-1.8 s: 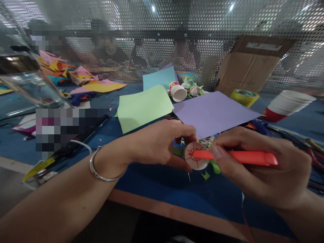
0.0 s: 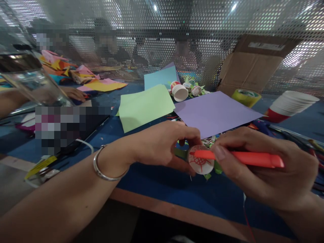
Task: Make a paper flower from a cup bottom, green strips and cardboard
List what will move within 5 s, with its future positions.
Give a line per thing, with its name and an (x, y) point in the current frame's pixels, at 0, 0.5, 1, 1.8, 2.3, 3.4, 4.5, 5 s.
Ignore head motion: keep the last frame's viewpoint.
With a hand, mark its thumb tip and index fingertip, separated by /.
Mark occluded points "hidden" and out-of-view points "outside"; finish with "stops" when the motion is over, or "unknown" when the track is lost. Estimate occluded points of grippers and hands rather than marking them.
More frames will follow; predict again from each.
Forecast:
orange-red marker: (238, 158) (240, 159) (239, 160) (243, 159) (248, 160) stops
patterned cup bottom with green strips: (201, 160) (199, 152) (200, 151) stops
left hand: (199, 177)/(198, 152) (200, 169)/(198, 146) (200, 168)/(199, 146) (200, 166)/(198, 144) (200, 165)/(198, 144) (201, 166)/(199, 145) (198, 164)/(197, 143) (198, 162)/(198, 143)
right hand: (216, 151)/(218, 157) (220, 152)/(220, 160) (217, 153)/(220, 161) (221, 151)/(225, 161) (224, 150)/(227, 161) stops

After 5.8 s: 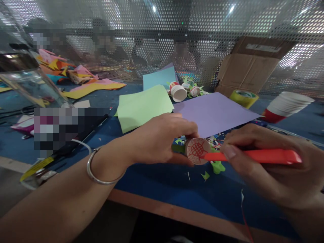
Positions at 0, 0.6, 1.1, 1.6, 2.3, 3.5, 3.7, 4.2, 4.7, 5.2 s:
orange-red marker: (250, 157) (246, 154) (243, 154) (243, 154) (246, 154) (240, 125) (239, 121) (228, 126) (245, 134) (240, 135)
patterned cup bottom with green strips: (198, 151) (196, 148) (195, 150) (195, 149) (196, 149) (195, 145) (198, 138) (201, 137) (187, 125) (189, 130)
left hand: (196, 163)/(196, 142) (196, 162)/(193, 141) (192, 162)/(192, 143) (191, 161)/(194, 142) (193, 161)/(194, 142) (192, 158)/(193, 139) (199, 153)/(194, 133) (207, 146)/(203, 121) (192, 126)/(189, 115) (196, 128)/(194, 121)

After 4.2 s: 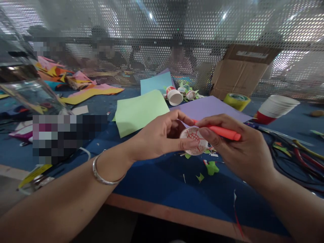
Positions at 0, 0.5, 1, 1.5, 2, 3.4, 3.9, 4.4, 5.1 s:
orange-red marker: (217, 130) (230, 138) (227, 139) (226, 141) (225, 140) (227, 142) (227, 144) (227, 146) (228, 149)
patterned cup bottom with green strips: (193, 140) (181, 129) (183, 134) (182, 133) (183, 136) (186, 140) (185, 141) (184, 140) (182, 138)
left hand: (199, 149)/(195, 126) (186, 130)/(183, 120) (189, 132)/(187, 125) (187, 132)/(185, 125) (186, 135)/(187, 128) (190, 131)/(191, 130) (187, 132)/(189, 132) unknown
right hand: (201, 129)/(198, 126) (218, 130)/(209, 133) (215, 132)/(207, 135) (213, 135)/(208, 139) (213, 134)/(208, 138) (215, 136)/(209, 139) (214, 137)/(207, 141) (214, 138)/(209, 144) (216, 139)/(211, 146)

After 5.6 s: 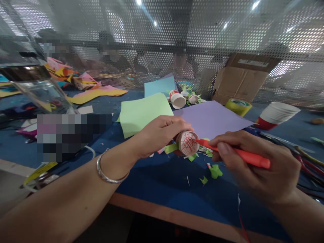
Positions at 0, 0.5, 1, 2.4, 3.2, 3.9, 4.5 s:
orange-red marker: (233, 152) (245, 137) (219, 132) (217, 133) (249, 108) (261, 108) (257, 112)
patterned cup bottom with green strips: (189, 143) (189, 142) (188, 144) (181, 148) (177, 156) stops
purple paper sheet: (211, 119) (211, 119) (211, 119) (211, 119) (211, 119) (228, 100) (172, 75)
left hand: (193, 124)/(194, 138) (194, 135)/(196, 134) (191, 137)/(193, 135) (185, 143)/(188, 141) (179, 132)/(183, 125) (198, 108)/(197, 110) (142, 83)/(143, 83)
right hand: (220, 143)/(215, 149) (231, 134)/(223, 128) (209, 134)/(203, 127) (206, 137)/(202, 129) (244, 108)/(234, 104) (250, 108)/(246, 104) (245, 115)/(241, 108)

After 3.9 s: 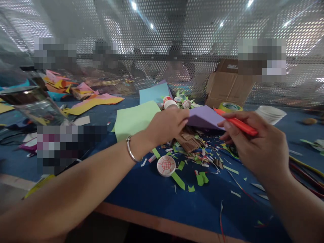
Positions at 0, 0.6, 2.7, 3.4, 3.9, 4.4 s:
orange-red marker: (236, 122) (233, 126) (217, 134) (220, 137) (221, 135) (218, 137)
purple paper sheet: (204, 117) (160, 87) (153, 86) stops
red and white paper cup: hidden hidden (154, 112) (154, 113) (155, 100) (146, 102)
left hand: (185, 119)/(185, 120) (135, 94)/(135, 94) (149, 91)/(143, 89) (152, 110)/(150, 108) (149, 94)/(145, 97) (167, 96)/(160, 89)
right hand: (226, 122)/(224, 118) (223, 128)/(219, 122) (209, 137)/(204, 131) (211, 139)/(206, 132) (214, 138)/(207, 132) (210, 140)/(204, 134)

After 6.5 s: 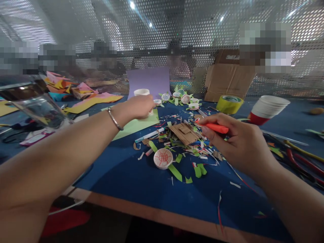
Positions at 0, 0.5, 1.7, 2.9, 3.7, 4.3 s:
orange-red marker: (213, 126) (208, 128) (201, 134) (178, 144) (167, 154) (167, 154)
patterned cup bottom with green strips: (163, 159) (163, 159) (152, 156) (167, 131) (178, 131) (170, 100)
red and white paper cup: (151, 110) (142, 107) (139, 113) (139, 113) (139, 113) hidden
left hand: (146, 115)/(149, 115) (140, 110)/(139, 112) (145, 160)/(162, 153) (158, 138)/(174, 127) (173, 140)/(175, 95) (171, 105)/(175, 104)
right hand: (205, 130)/(200, 125) (200, 133)/(197, 128) (194, 140)/(189, 130) (185, 148)/(182, 149) (184, 136)/(184, 138) (200, 130)/(202, 133)

